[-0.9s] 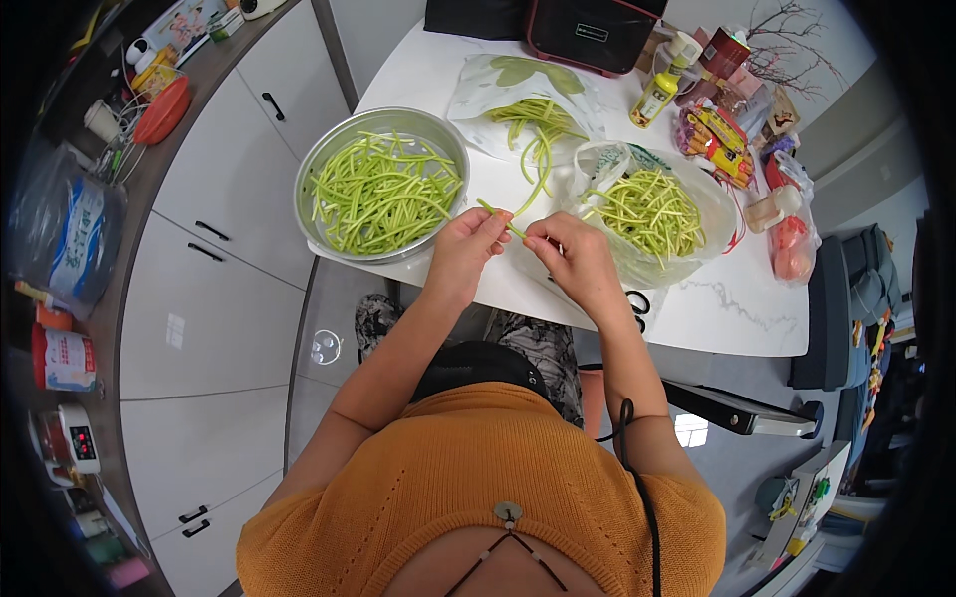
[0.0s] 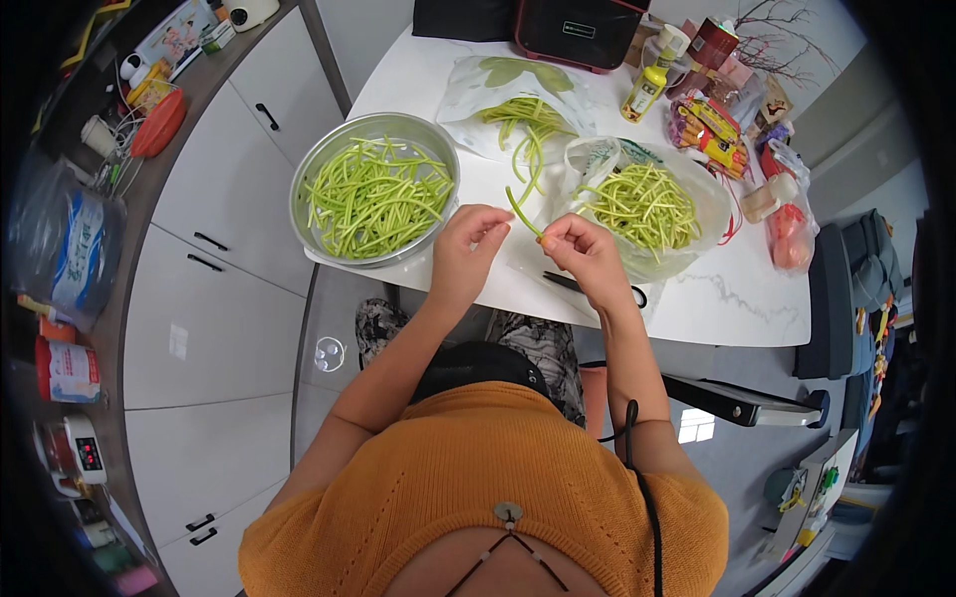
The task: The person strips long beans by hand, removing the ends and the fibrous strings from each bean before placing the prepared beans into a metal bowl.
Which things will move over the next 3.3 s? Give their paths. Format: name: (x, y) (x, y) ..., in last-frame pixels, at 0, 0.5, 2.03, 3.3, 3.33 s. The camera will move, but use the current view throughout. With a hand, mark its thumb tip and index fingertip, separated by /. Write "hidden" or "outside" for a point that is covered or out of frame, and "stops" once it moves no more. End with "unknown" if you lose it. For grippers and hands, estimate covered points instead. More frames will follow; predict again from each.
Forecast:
short green bean piece: (521, 213) (511, 258) hidden hidden hidden
long curved green bean: (535, 166) (535, 166) (519, 150) (502, 125) (502, 125)
left hand: (506, 230)/(499, 206) (500, 248)/(507, 220) (422, 248)/(429, 229) (455, 158)/(456, 135) (457, 159)/(459, 135)
right hand: (543, 242)/(543, 242) (534, 263)/(531, 267) (518, 170)/(517, 164) (550, 154)/(562, 136) (551, 156)/(562, 138)

